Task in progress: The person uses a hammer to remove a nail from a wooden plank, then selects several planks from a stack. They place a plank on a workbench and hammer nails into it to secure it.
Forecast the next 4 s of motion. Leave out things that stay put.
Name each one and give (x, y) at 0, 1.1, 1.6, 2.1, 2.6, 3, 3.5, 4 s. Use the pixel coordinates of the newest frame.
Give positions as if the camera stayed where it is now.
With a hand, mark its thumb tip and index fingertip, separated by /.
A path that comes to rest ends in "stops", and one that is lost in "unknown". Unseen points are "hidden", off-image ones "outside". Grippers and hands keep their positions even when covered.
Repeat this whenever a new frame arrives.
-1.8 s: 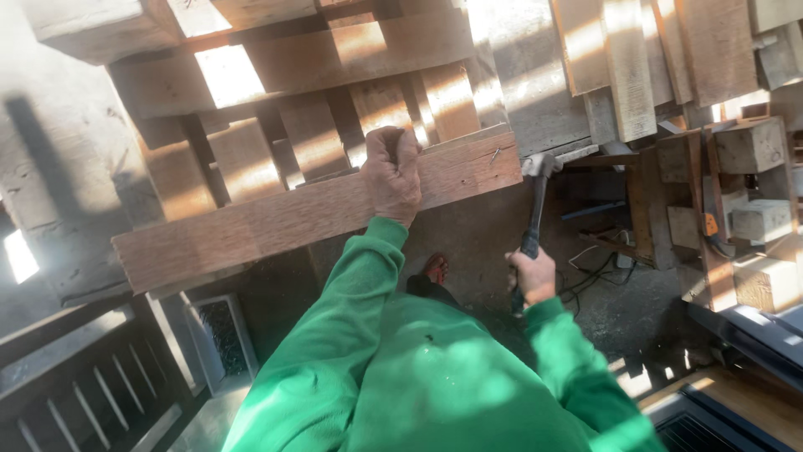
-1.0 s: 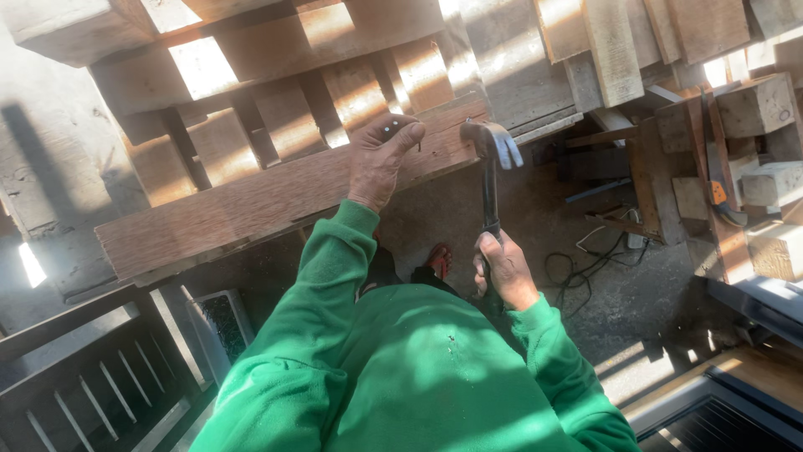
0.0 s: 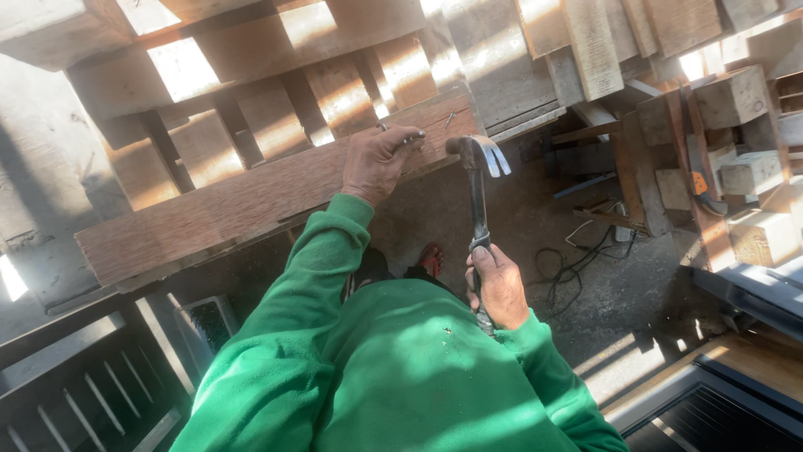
claw hammer with black handle: (479, 213) (760, 317) (769, 219) (800, 228) (584, 206) (501, 198) (461, 178) (292, 186)
handful of metal nails: (399, 138) (334, 116) (331, 115) (331, 115) (330, 112) (343, 113) (249, 201) (137, 307)
left hand: (420, 143)/(422, 136) (342, 106)/(345, 92) (340, 108)/(343, 97) (339, 107)/(341, 98) (334, 105)/(336, 96) (349, 111)/(354, 104) (323, 143)/(339, 158) (133, 289)/(139, 279)
right hand: (481, 249)/(472, 264) (743, 336)/(652, 282) (676, 222)/(632, 220) (687, 229)/(649, 219) (637, 250)/(605, 249) (494, 257)/(490, 269) (439, 253)/(430, 254) (337, 244)/(339, 237)

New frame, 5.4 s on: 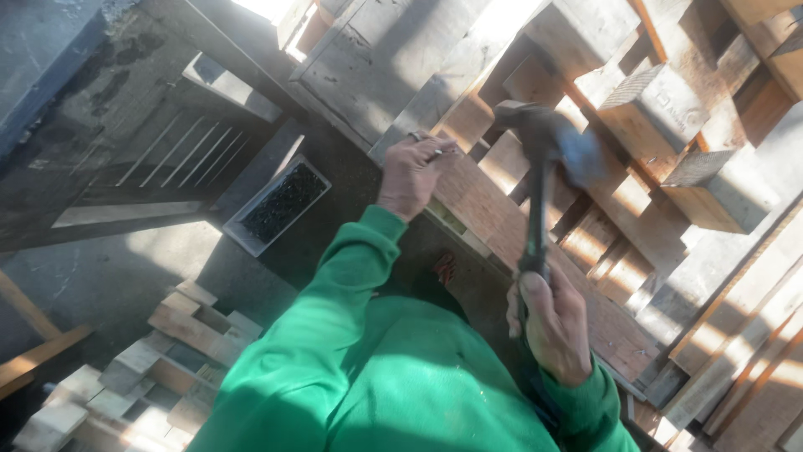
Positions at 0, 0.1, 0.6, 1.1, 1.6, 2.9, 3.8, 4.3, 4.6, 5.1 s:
claw hammer with black handle: (538, 213) (628, 226) (567, 211) (581, 241) (631, 211) (786, 153) (616, 231) (671, 219) (714, 167) (650, 197)
handful of metal nails: (424, 144) (401, 138) (427, 126) (426, 130) (398, 164) hidden hidden hidden hidden hidden
left hand: (453, 160)/(451, 141) (423, 132)/(425, 126) (452, 132)/(448, 129) (448, 136)/(447, 134) (426, 162)/(419, 155) (433, 193)/(384, 191) (446, 207)/(440, 203) (446, 207)/(444, 203) (442, 207)/(435, 198) (439, 203)/(441, 207)
right hand: (533, 278)/(519, 278) (568, 303)/(548, 287) (568, 282)/(532, 285) (603, 268)/(565, 286) (655, 232)/(622, 259) (802, 180)/(749, 210) (638, 259)/(620, 291) (672, 230)/(658, 262) (744, 197)/(717, 225) (687, 223)/(660, 256)

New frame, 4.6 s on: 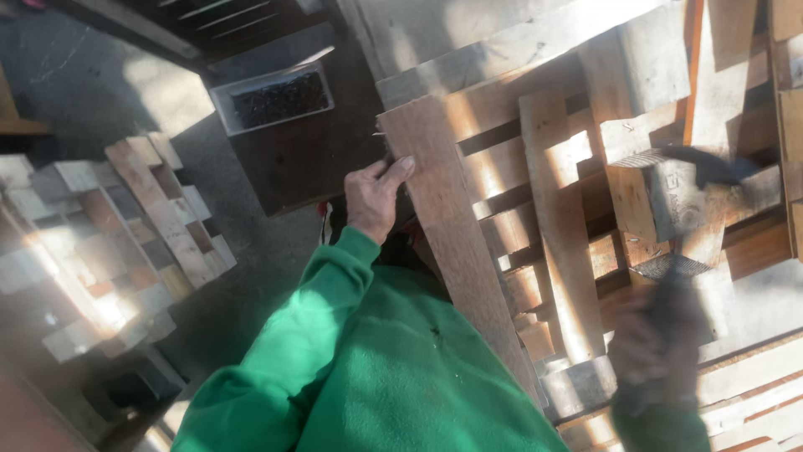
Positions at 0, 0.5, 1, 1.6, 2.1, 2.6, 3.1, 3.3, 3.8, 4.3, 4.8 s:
claw hammer with black handle: (678, 257) (605, 253) (558, 271) (507, 250) (446, 247) (442, 252) (442, 264) (463, 295) (457, 317) (425, 259) (437, 257)
long reddish wooden plank: (462, 245) (465, 237) (460, 247) (457, 245) (463, 253) (460, 261) stops
handful of metal nails: hidden hidden hidden hidden hidden (266, 193) hidden hidden hidden (391, 101) (401, 108)
left hand: (411, 159)/(412, 151) (412, 157)/(415, 165) (405, 160)/(407, 167) (409, 160)/(413, 162) (400, 159)/(404, 163) (262, 172)/(272, 163) (345, 157)/(348, 172) (388, 158)/(391, 149) (386, 122)/(379, 113) (420, 108)/(422, 100) (425, 109)/(423, 101)
right hand: (688, 299)/(650, 312) (624, 294)/(583, 313) (578, 297)/(548, 320) (512, 297)/(489, 315) (434, 295)/(429, 290) (419, 293)/(418, 299) (412, 301)/(409, 310) (423, 326)/(418, 325) (414, 332)/(412, 327) (394, 291)/(391, 298) (421, 301)/(413, 309)

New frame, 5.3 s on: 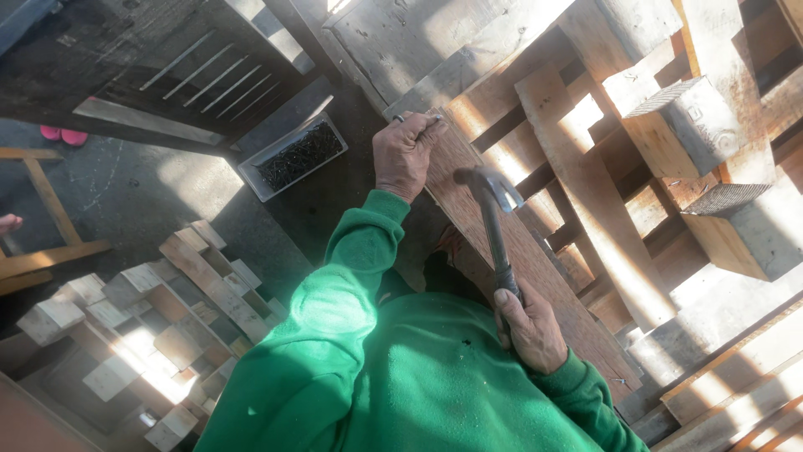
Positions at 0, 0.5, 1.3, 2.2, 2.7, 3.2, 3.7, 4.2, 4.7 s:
claw hammer with black handle: (496, 241) (488, 190) (515, 223) (582, 215) (595, 179) (571, 139) outside (587, 93) (621, 221)
left hand: (443, 124)/(438, 118) (446, 128)/(441, 121) (440, 133)/(436, 114) (402, 84)/(403, 108) (369, 96)/(381, 113) (374, 95)/(380, 113) (373, 99)/(384, 115) (370, 90)/(381, 108) (416, 89)/(409, 125)
right hand: (503, 291)/(498, 299) (502, 248)/(500, 258) (527, 272)/(516, 279) (597, 254)/(572, 281) (600, 252)/(570, 249) (582, 201)/(569, 216) outside/(725, 198) (634, 146)/(611, 180) (636, 253)/(602, 279)

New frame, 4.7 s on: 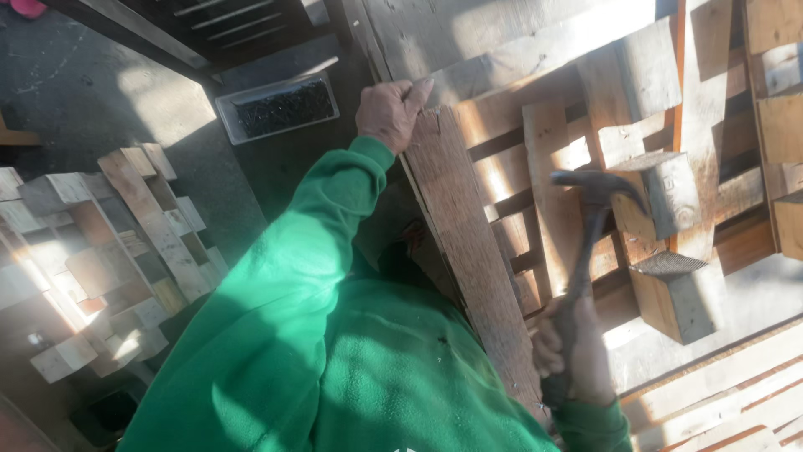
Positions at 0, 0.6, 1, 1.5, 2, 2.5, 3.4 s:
claw hammer with black handle: (583, 264) (583, 260) (544, 280) (537, 193) (490, 229) (490, 226) (486, 233)
handful of metal nails: hidden hidden hidden (388, 94) (422, 122) (425, 126) (336, 83)
left hand: (433, 80)/(414, 114) (416, 79)/(409, 112) (413, 79)/(408, 105) (415, 79)/(404, 100) (441, 128)/(435, 113) (451, 136)/(447, 126) (329, 69)/(351, 60)
right hand: (588, 296)/(551, 312) (600, 296)/(567, 313) (557, 302)/(534, 334) (543, 245)/(535, 264) (486, 271)/(478, 283) (489, 268)/(473, 274) (484, 282)/(472, 273)

